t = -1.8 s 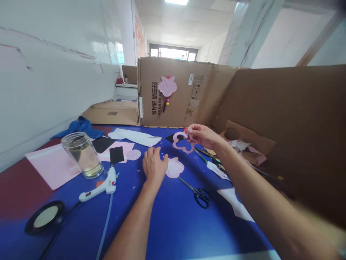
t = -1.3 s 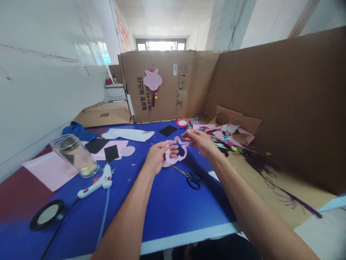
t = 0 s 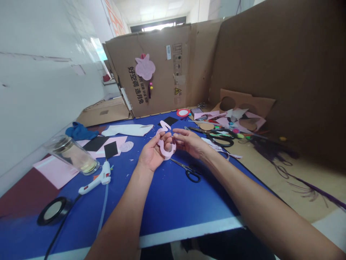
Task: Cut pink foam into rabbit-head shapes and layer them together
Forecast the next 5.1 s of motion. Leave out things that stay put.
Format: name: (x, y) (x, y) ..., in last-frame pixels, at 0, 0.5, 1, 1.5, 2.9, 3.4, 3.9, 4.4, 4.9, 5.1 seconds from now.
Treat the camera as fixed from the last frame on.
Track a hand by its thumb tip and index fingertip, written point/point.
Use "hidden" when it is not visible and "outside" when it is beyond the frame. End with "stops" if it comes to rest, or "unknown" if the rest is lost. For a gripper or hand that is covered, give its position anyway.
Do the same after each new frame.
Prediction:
pink foam rabbit-head outline ring: (167, 140) (177, 135) (171, 138) (163, 136) (163, 136) (164, 136) (165, 139) (178, 133) (178, 134) (176, 135)
left hand: (160, 136)/(163, 133) (163, 134)/(157, 129) (174, 140)/(175, 132) (156, 134)/(157, 130) (149, 131)/(158, 129) (154, 133)/(157, 129) (158, 133)/(159, 133) (154, 149)/(152, 151) stops
right hand: (173, 135)/(174, 131) (182, 127)/(184, 120) (174, 131)/(174, 126) (181, 123)/(177, 130) (174, 132)/(176, 134) (174, 132)/(175, 135) (174, 134)/(175, 135) (183, 126)/(186, 128) (184, 130)/(186, 129) (182, 131)/(184, 131)

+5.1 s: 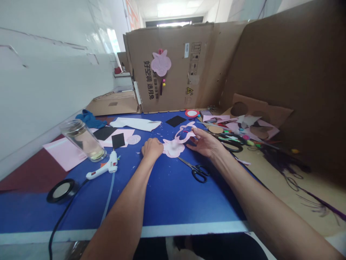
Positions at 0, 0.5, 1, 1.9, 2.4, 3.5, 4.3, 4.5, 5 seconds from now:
pink foam rabbit-head outline ring: (185, 133) (185, 134) (182, 135) (182, 136) (183, 136) (188, 132) (179, 140) stops
large pink foam rabbit head: (173, 148) (173, 148) (173, 148) (173, 148) (175, 148) (176, 143) stops
small pale pink foam rabbit head: (174, 149) (174, 149) (174, 149) (174, 149) (175, 149) (177, 144) stops
left hand: (160, 145)/(161, 146) (160, 146)/(163, 145) (159, 148)/(163, 146) (158, 140)/(159, 135) (163, 140)/(163, 136) (173, 146)/(172, 141) (175, 142)/(175, 136) (171, 136)/(175, 135) (177, 141)/(176, 136)
right hand: (192, 129)/(194, 130) (192, 130)/(193, 130) (190, 130)/(192, 130) (188, 132)/(191, 131) (188, 132)/(190, 131) (195, 125)/(194, 126) (186, 135)/(187, 137) stops

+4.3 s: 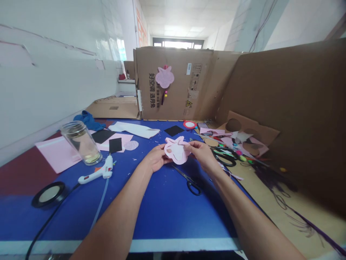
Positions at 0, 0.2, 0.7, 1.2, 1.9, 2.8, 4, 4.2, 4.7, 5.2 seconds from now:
left hand: (173, 152)/(174, 145) (169, 145)/(173, 145) (175, 151)/(174, 146) (175, 151)/(175, 145) (174, 147)/(175, 147) (176, 149)/(177, 148) (177, 154)/(176, 152) (177, 153)/(176, 152) (177, 155)/(177, 150) (175, 149)/(176, 149)

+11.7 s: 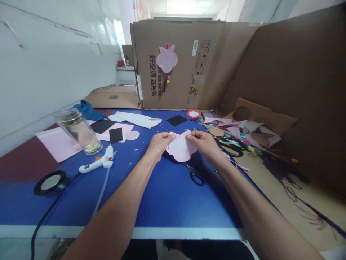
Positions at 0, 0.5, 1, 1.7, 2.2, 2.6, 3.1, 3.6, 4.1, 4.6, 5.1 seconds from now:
left hand: (178, 136)/(176, 139) (181, 143)/(180, 141) (180, 143)/(180, 141) (180, 140)/(179, 140) (176, 137)/(174, 136) (177, 137)/(175, 136) (180, 139)/(178, 137) (180, 139)/(177, 139) (179, 133)/(178, 139) (180, 139)/(177, 140) (175, 131)/(175, 136)

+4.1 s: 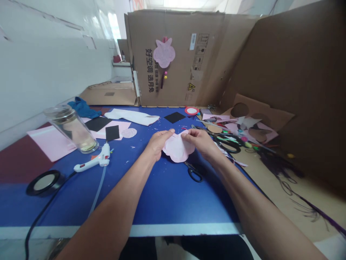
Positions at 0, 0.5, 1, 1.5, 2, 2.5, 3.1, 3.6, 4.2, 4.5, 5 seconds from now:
pink foam rabbit-head outline ring: (178, 146) (178, 146) (175, 142) (175, 140) (174, 140) (174, 140) (190, 135) stops
large pink foam rabbit head: (178, 147) (178, 147) (175, 143) (174, 142) (173, 140) (169, 140) (168, 140) (167, 139) (168, 139) (166, 137) (166, 135)
small pale pink foam rabbit head: (177, 147) (177, 148) (175, 144) (175, 143) (174, 142) (173, 152) (174, 152) (172, 151) (174, 140) (175, 136) (174, 134)
left hand: (177, 130)/(176, 136) (177, 136)/(175, 138) (172, 128)/(172, 133) (171, 131)/(173, 133) (165, 127)/(169, 129) (162, 127)/(169, 128) (159, 132)/(164, 131) (159, 130)/(162, 130) (162, 132)/(168, 129) (159, 129)/(166, 126) (161, 126)/(164, 124)
right hand: (181, 135)/(185, 139) (180, 135)/(183, 139) (180, 137)/(183, 139) (184, 134)/(184, 132) (184, 135)/(186, 136) (186, 134)/(187, 136) (186, 138)/(188, 141) (178, 147)/(184, 148) (175, 140)/(173, 138) (183, 133)/(186, 130) (180, 140)/(186, 141)

